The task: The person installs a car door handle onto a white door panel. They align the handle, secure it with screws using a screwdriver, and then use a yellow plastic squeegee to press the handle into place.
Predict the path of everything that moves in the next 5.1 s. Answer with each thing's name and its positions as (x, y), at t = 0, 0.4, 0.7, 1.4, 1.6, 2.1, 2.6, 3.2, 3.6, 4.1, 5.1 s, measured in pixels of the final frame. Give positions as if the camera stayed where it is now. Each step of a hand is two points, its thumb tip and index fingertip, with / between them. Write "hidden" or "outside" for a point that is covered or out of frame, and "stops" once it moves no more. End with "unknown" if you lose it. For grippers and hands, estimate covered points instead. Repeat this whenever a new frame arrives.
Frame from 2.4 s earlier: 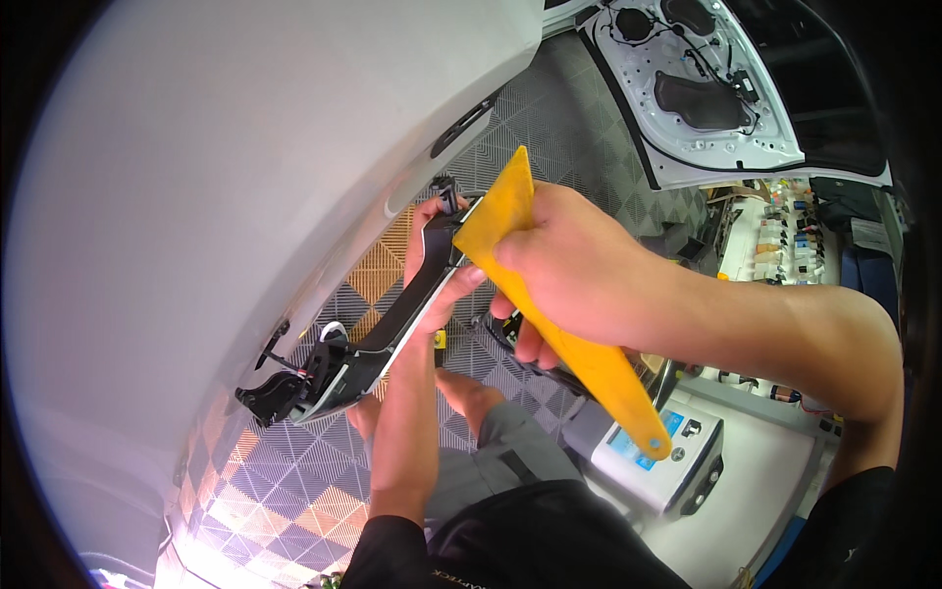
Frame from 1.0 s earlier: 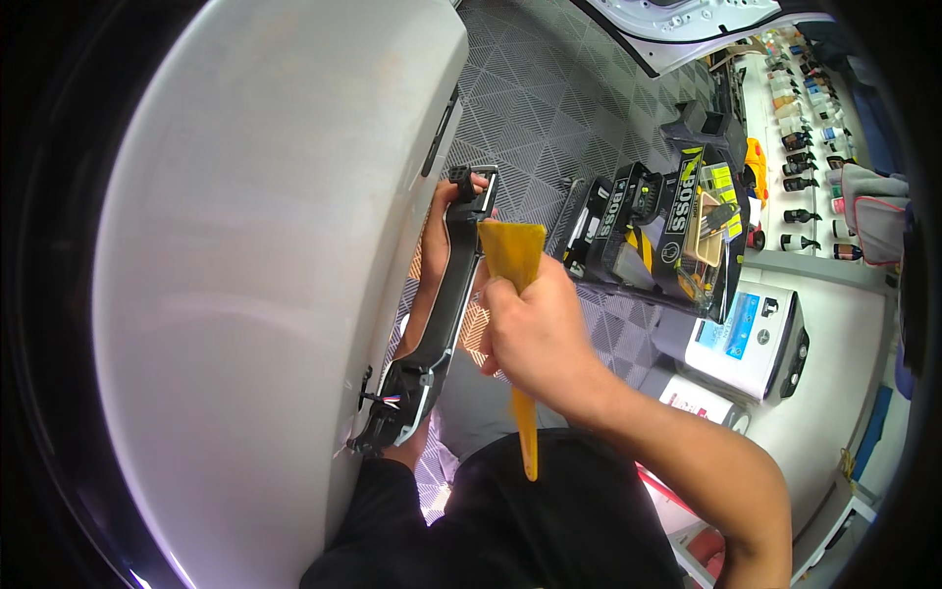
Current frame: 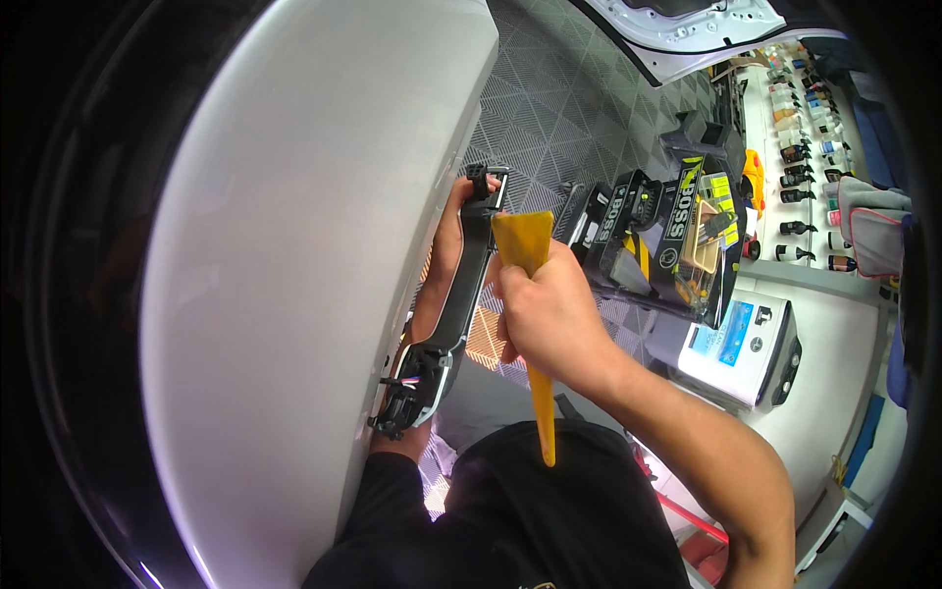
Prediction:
wide yellow plastic squeegee: (533, 309) (546, 299) (542, 297) (581, 255) (587, 247) (613, 251) (606, 190) (529, 215) (541, 203) (556, 214) (531, 214)
small silver screwdriver: hidden hidden hidden (529, 262) (529, 263) (531, 281) (529, 278) (515, 274) (507, 271) hidden hidden
left hand: (475, 209)/(478, 180) (493, 220)/(482, 179) (496, 233)/(469, 178) (525, 268)/(486, 185) (525, 275)/(487, 189) (527, 293)/(484, 199) (525, 288)/(485, 203) (508, 276)/(469, 200) (492, 271)/(454, 196) (526, 284)/(491, 203) (533, 285)/(494, 200)
right hand: (506, 270)/(496, 280) (512, 267)/(508, 290) (500, 286)/(501, 297) (544, 251)/(551, 266) (554, 254)/(561, 265) (597, 255)/(576, 217) (582, 191)/(550, 165) (517, 177)/(480, 186) (516, 200)/(491, 206) (530, 193)/(497, 195) (518, 189)/(479, 183)

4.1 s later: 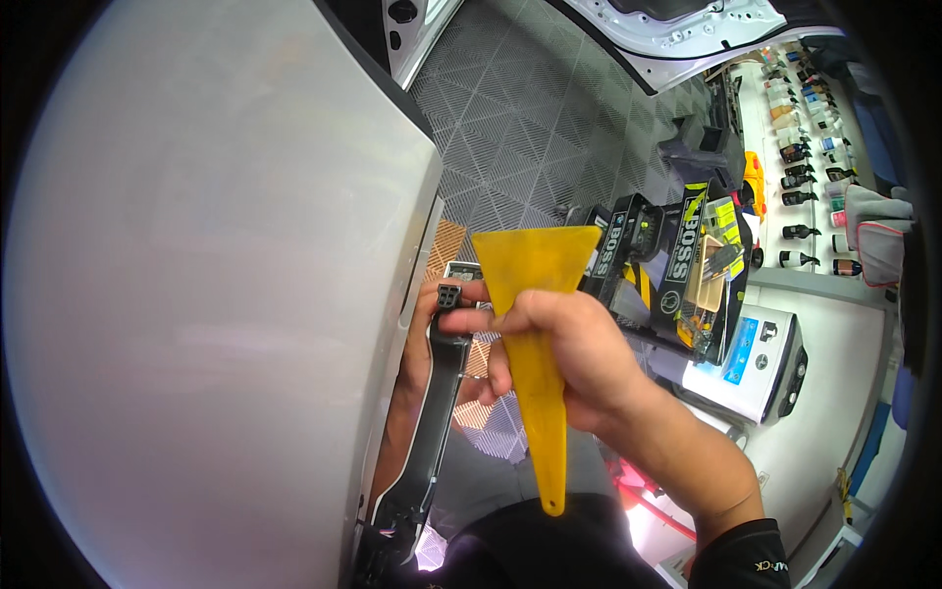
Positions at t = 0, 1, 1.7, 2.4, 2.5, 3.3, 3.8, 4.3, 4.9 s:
wide yellow plastic squeegee: (536, 331) (506, 330) (566, 369) (548, 369) (549, 367) (553, 378) (551, 367) (558, 421) (509, 411)
small silver screwdriver: hidden hidden (500, 386) (490, 387) (490, 386) (492, 383) (492, 379) (482, 377) (526, 386)
left hand: (505, 394)/(465, 298) (512, 396)/(468, 297) (503, 396)/(459, 296) (487, 419)/(453, 287) (485, 419)/(451, 283) (486, 422)/(450, 283) (495, 413)/(448, 286) (500, 399)/(450, 282) (492, 367)/(454, 286)
right hand: (502, 316)/(468, 301) (488, 311)/(447, 286) (527, 383)/(515, 362) (510, 385)/(494, 354) (511, 384)/(494, 352) (510, 389)/(500, 352) (509, 388)/(497, 349) (530, 427)/(519, 361) (480, 420)/(475, 359)

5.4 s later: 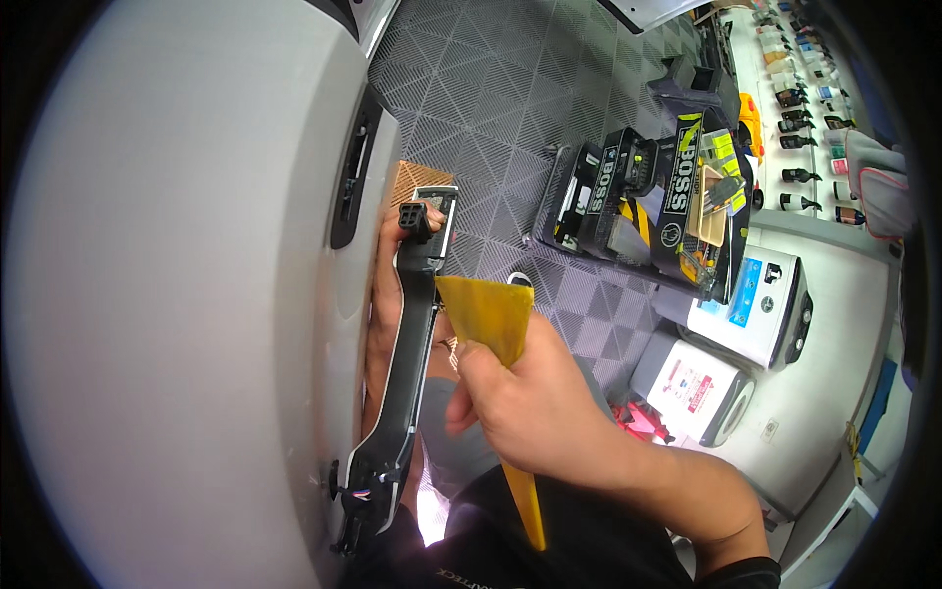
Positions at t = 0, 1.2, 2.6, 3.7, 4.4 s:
black and white car door handle: (408, 361) (411, 354) (407, 352) (399, 339) (399, 342)
wide yellow plastic squeegee: (497, 361) (476, 374) (531, 273) (491, 299) (529, 287)
small silver screwdriver: (447, 343) hidden (489, 314) hidden (474, 301)
left hand: (446, 274)/(430, 228) (437, 248)/(428, 214) (490, 316)/(414, 196) (478, 283)/(393, 187) (458, 276)/(381, 191)
right hand: (466, 353)/(448, 308) (456, 329)/(447, 321) (484, 288)/(473, 286) (477, 297)/(449, 264) (481, 278)/(463, 280)

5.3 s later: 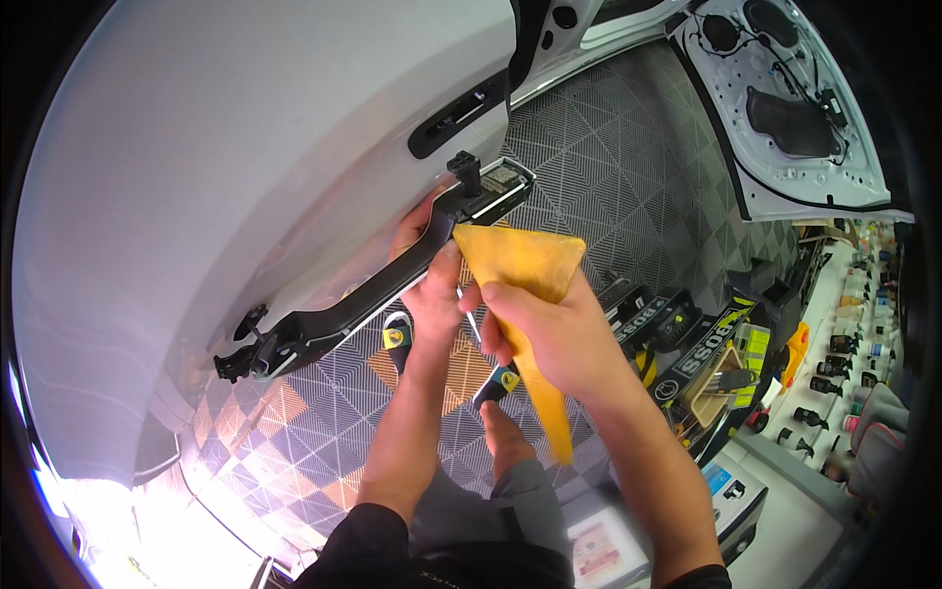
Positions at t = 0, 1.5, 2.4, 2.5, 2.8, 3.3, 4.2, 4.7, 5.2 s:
black and white car door handle: (386, 284) (374, 291) (358, 293) (359, 293) (363, 299) (366, 303) (379, 318) (385, 318) (388, 315)
wide yellow plastic squeegee: (527, 302) (563, 270) (481, 245) (493, 258) (608, 306) (645, 363) (686, 436) stops
small silver screwdriver: (469, 318) (434, 343) (424, 343) (426, 341) (434, 344) (428, 347) (420, 359) stops
left hand: (460, 245)/(442, 195) (418, 269)/(393, 203) (418, 272)/(393, 205) (419, 272)/(394, 204) (426, 276)/(407, 213) (431, 283)/(420, 221) (457, 314)/(457, 242) (441, 321)/(455, 252) (438, 318)/(452, 246)
right hand: (485, 283)/(472, 282) (586, 272)/(565, 214) (518, 261)/(529, 192) (525, 258)/(535, 192) (591, 319)/(620, 259) (730, 352)/(766, 327) (496, 284)/(508, 252) (555, 289)/(518, 239) (552, 283)/(518, 237)

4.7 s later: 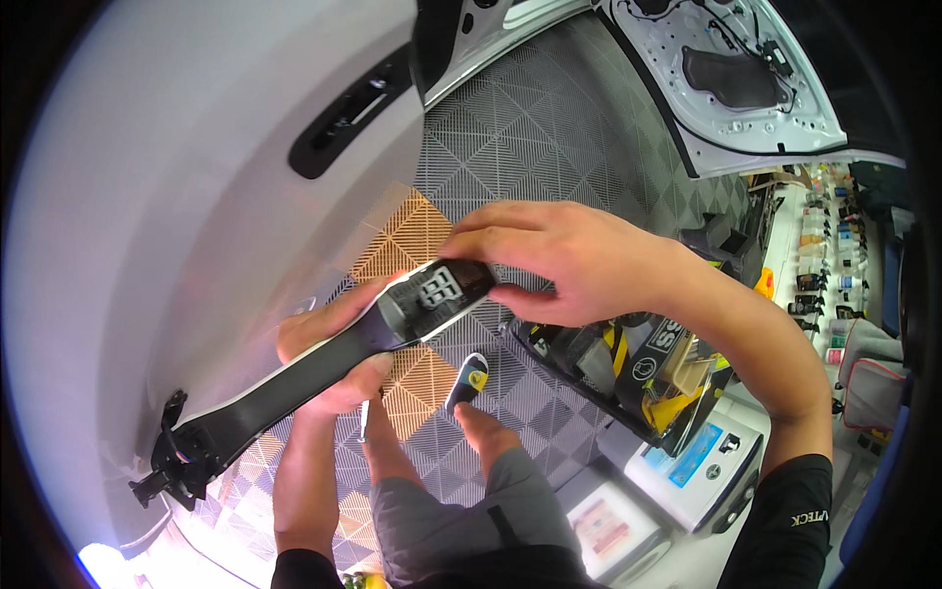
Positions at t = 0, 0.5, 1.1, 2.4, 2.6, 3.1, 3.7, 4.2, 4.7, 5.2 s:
black and white car door handle: (316, 368) (317, 366) (244, 321) (309, 356) (310, 349) (322, 340) (326, 335) (323, 334) (318, 334) (315, 324)
small silver screwdriver: (365, 417) (363, 410) (288, 377) (374, 394) (378, 387) (382, 377) (387, 367) (384, 365) hidden hidden
narrow yellow plastic pry tool: hidden hidden (636, 417) (431, 401) (415, 382) (389, 391) (409, 299) (448, 398) (402, 356) (392, 316)
left hand: (381, 357)/(381, 276) (377, 353)/(377, 269) (273, 310)/(259, 252) (381, 318)/(368, 250) (384, 304)/(370, 240) (387, 287)/(372, 233) (391, 295)/(367, 231) (388, 289)/(367, 236) (376, 282)/(351, 231) (376, 261)/(353, 218)
right hand: (504, 299)/(450, 249) (500, 292)/(450, 247) (694, 407)/(689, 402) (410, 375)/(403, 337) (398, 356)/(396, 320) (383, 320)/(382, 319) (408, 305)/(421, 319) (414, 286)/(402, 296) (385, 356)/(369, 296) (380, 369)/(400, 282)

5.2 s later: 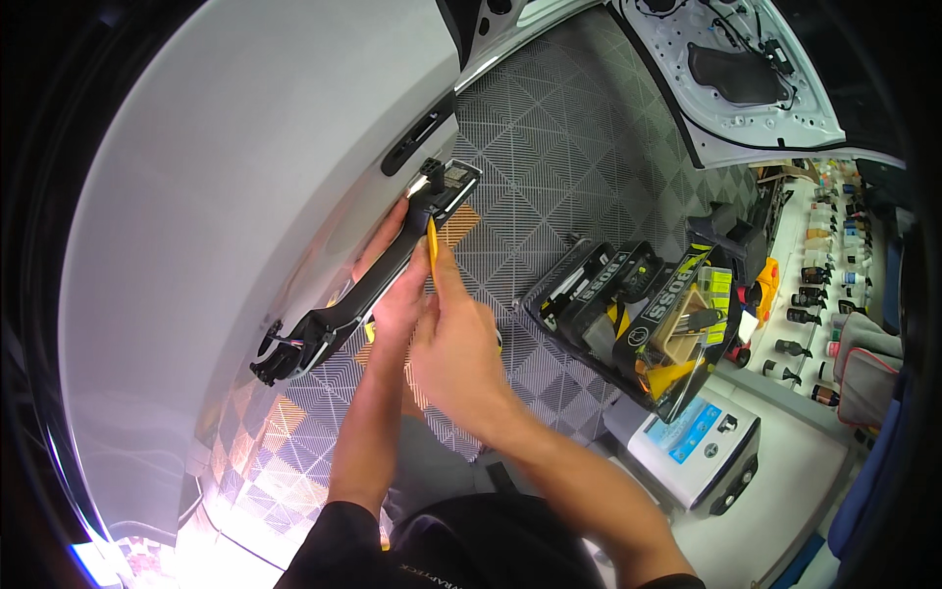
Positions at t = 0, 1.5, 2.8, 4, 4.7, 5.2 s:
black and white car door handle: (371, 283) (363, 308) (370, 296) (365, 297) (373, 286) (394, 278)
small silver screwdriver: hidden hidden hidden (423, 280) (446, 265) (454, 282)
narrow yellow plastic pry tool: (437, 272) (465, 325) (486, 286) (440, 292) (487, 262) (501, 280)
left hand: (420, 235)/(402, 202) (416, 275)/(394, 239) (422, 266)/(404, 229) (423, 290)/(389, 229) (447, 265)/(407, 204) (456, 312)/(435, 155)
right hand: (427, 311)/(441, 250) (469, 295)/(444, 318) (464, 285)/(479, 270) (426, 304)/(436, 302) (459, 277)/(455, 265) (464, 300)/(457, 282)

